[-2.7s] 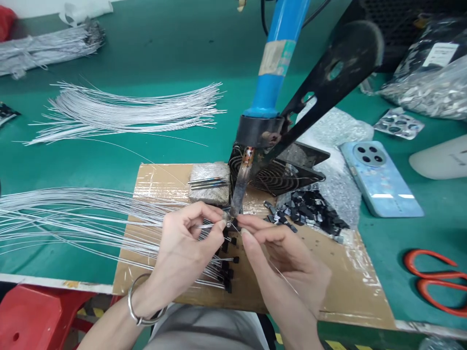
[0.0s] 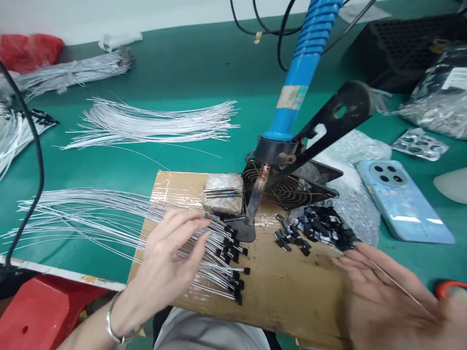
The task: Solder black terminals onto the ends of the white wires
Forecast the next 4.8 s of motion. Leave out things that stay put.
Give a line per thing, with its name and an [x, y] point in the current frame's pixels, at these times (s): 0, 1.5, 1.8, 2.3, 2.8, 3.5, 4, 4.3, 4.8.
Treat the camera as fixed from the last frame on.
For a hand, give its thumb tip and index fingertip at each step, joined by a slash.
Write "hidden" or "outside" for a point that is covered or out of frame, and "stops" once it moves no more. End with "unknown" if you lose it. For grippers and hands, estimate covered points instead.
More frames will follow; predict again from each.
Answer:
thin silver solder wire: [400, 287] hidden hidden [292, 322] [301, 317] [322, 309] [296, 301] [282, 301] [288, 303]
small bunch of white wires: hidden [151, 163] [146, 241] [129, 246] [134, 246] [155, 231] [149, 222] [140, 235] [143, 233]
left hand: [203, 230]/[213, 223] [163, 169]/[167, 168] [178, 256]/[197, 255] [211, 271]/[216, 273] [207, 261]/[212, 267] [166, 219]/[164, 226] unknown
right hand: [447, 285]/[365, 258] [405, 279]/[358, 279] [283, 287]/[265, 290] [242, 279]/[247, 303] [248, 273]/[251, 297] [276, 273]/[279, 298] [261, 276]/[263, 296] [251, 284]/[250, 294] [284, 268]/[257, 273]

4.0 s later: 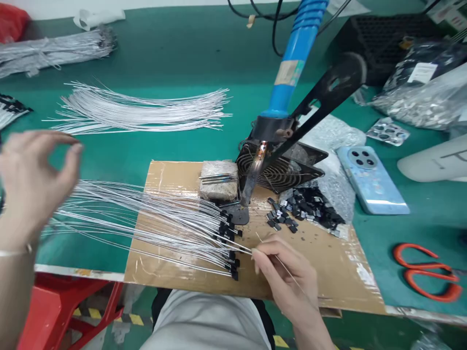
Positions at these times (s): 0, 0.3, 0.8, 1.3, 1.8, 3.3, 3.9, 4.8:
thin silver solder wire: [287, 271] [276, 273] [282, 274] [288, 275] [290, 273] [289, 265] stops
small bunch of white wires: [146, 211] [138, 224] [141, 220] [142, 223] stops
right hand: [256, 253]/[259, 271] [247, 261]/[247, 270] [277, 244]/[253, 250] [248, 252]/[246, 258] [252, 248]/[242, 246] [250, 246]/[242, 252] [251, 243]/[244, 250] [252, 242]/[241, 241]

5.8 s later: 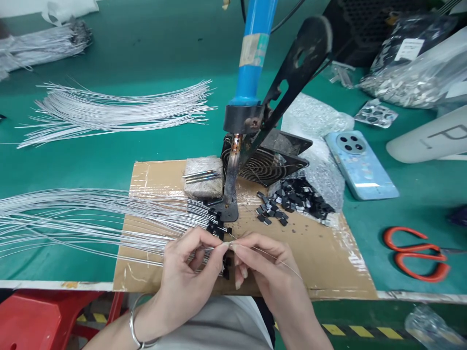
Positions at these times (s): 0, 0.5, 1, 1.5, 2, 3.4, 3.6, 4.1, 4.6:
thin silver solder wire: [274, 261] [272, 265] [303, 268] [327, 271] [324, 261] [285, 270] stops
small black terminal: hidden hidden hidden [289, 216] [276, 232] [231, 244] stops
left hand: [221, 245]/[220, 256] [221, 241]/[220, 253] [220, 237]/[222, 241] [221, 240]/[224, 247] [219, 237]/[223, 244] [225, 244]/[226, 253] stops
right hand: [235, 247]/[233, 256] [236, 245]/[230, 247] unknown

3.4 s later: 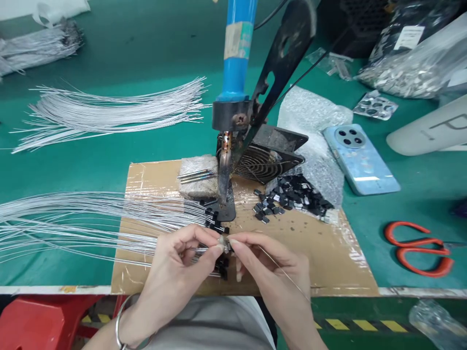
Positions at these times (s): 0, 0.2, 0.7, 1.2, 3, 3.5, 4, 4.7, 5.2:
thin silver solder wire: [282, 270] [282, 271] [281, 272] [281, 271] hidden [272, 257] stops
small bunch of white wires: [117, 239] [117, 239] [117, 239] [117, 239] [111, 230] [112, 228] [112, 223] stops
small black terminal: [227, 245] [226, 245] [226, 245] [226, 244] [225, 215] stops
left hand: [222, 245]/[222, 254] [220, 246]/[222, 257] [220, 245]/[222, 257] [219, 243]/[220, 254] [217, 214]/[216, 220] [216, 213]/[215, 220] [214, 210]/[214, 216] stops

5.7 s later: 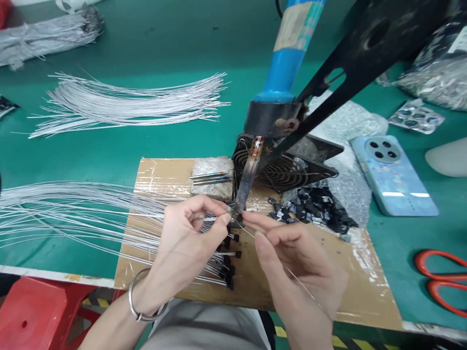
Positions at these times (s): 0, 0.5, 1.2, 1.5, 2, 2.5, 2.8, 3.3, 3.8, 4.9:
thin silver solder wire: [292, 273] [292, 275] [292, 276] [292, 276] [291, 278] [290, 280] [290, 280] [288, 280] [288, 280] [284, 282]
right hand: [257, 235]/[262, 250] [256, 233]/[261, 249] [255, 234]/[260, 248] [253, 235]/[258, 247] [252, 236]/[257, 248] [251, 237]/[256, 250] [250, 237]/[255, 249] [250, 237]/[254, 249] [249, 236]/[254, 247] [247, 238]/[250, 246]

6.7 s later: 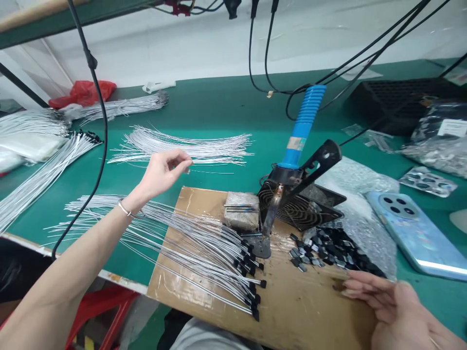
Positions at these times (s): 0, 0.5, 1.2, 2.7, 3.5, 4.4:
thin silver solder wire: hidden hidden hidden [342, 313] [308, 311] [313, 305]
small bunch of white wires: [175, 163] [173, 176] [169, 200] [174, 242] [174, 236] [175, 237]

